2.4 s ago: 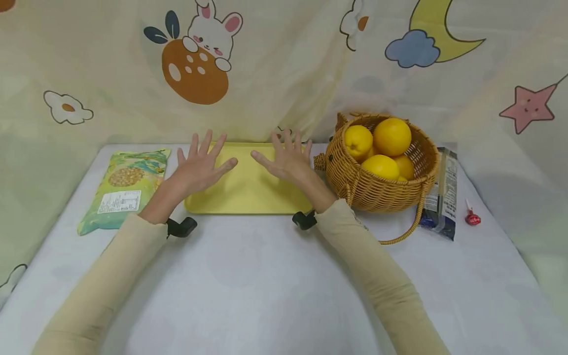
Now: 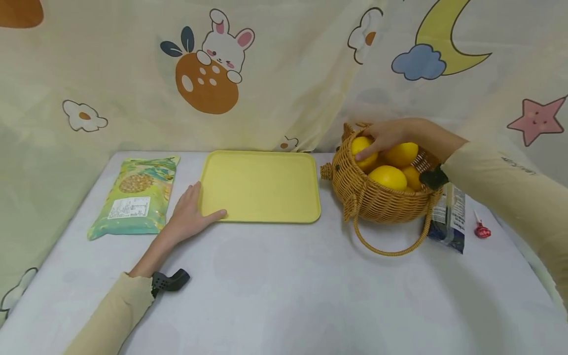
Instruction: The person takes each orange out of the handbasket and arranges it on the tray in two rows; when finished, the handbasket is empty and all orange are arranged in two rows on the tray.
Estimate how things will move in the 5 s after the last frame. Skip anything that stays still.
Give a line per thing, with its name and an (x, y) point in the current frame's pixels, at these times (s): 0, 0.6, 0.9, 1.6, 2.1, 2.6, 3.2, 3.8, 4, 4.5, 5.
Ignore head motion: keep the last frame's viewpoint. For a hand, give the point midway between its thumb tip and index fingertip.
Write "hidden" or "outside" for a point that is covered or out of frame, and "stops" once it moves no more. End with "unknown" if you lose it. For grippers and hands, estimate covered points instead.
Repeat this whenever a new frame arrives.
orange: (362, 150) (362, 150) (362, 150) (369, 150) (330, 111) (274, 120) (219, 142) (215, 150) stops
right hand: (360, 146) (357, 153) (357, 156) (366, 148) (331, 103) (274, 108) (214, 135) (208, 146) (207, 145) (204, 145) (204, 139)

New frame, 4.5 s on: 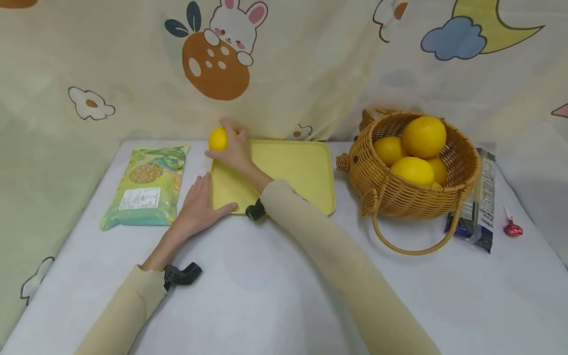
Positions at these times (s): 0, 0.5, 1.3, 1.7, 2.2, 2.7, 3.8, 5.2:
orange: (220, 140) (224, 140) (232, 146) stops
orange: (424, 137) (424, 137) (424, 137) (424, 137) (424, 137) (424, 137) (410, 119) (272, 161)
right hand: (213, 135) (213, 128) (292, 156) (342, 150) (425, 74) (415, 113) (401, 107) (264, 152)

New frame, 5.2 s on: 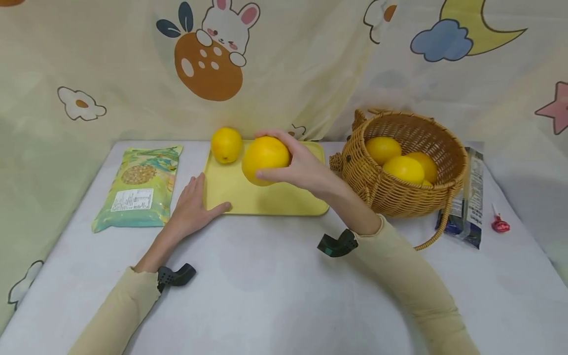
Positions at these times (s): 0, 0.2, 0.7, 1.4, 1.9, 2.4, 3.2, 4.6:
orange: (265, 161) (261, 152) (257, 140) (255, 147) (254, 147) (256, 147) (254, 145) (259, 147)
right hand: (257, 152) (252, 142) (248, 128) (248, 135) (251, 136) (251, 140) (249, 139) (396, 134)

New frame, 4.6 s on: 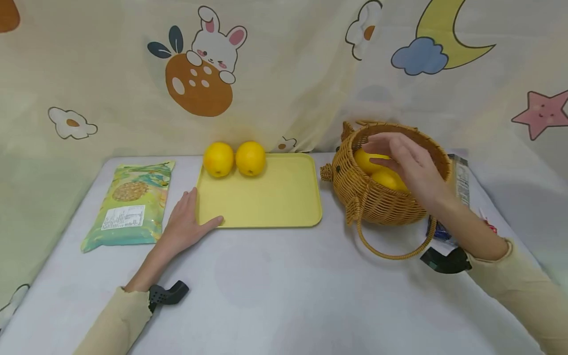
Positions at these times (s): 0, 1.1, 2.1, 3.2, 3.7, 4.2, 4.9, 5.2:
orange: (388, 180) (394, 180) (407, 151) (283, 167) (255, 183) (241, 226) (243, 207) (243, 207)
right hand: (380, 143) (372, 176) (388, 141) (263, 157) (234, 175) (221, 220) (225, 198) (229, 193)

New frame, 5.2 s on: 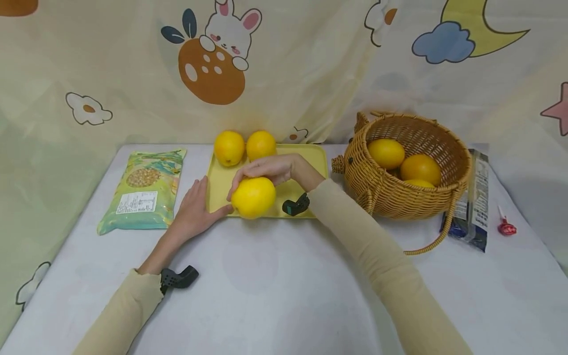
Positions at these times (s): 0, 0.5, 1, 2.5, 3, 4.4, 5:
orange: (254, 197) (244, 162) (280, 129) (288, 149) stops
right hand: (240, 183) (234, 148) (282, 107) (305, 126) (321, 125) (376, 148) (375, 158)

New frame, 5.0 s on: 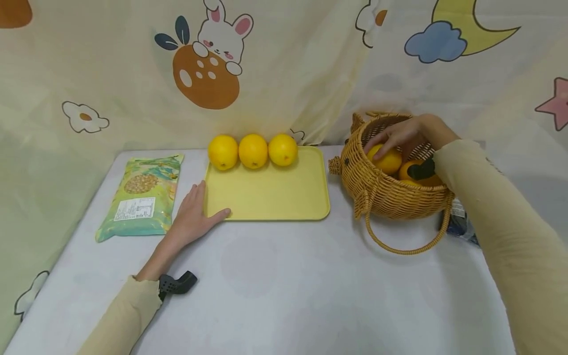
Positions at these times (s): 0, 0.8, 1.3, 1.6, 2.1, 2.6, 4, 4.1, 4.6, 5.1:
orange: (385, 159) (396, 153) (393, 110) (345, 117) (295, 128) (283, 122) (298, 130) (297, 130) (299, 132) (306, 134)
right hand: (371, 158) (390, 148) (397, 99) (351, 93) (297, 106) (291, 100) (294, 122) (293, 123) (294, 125) (302, 125)

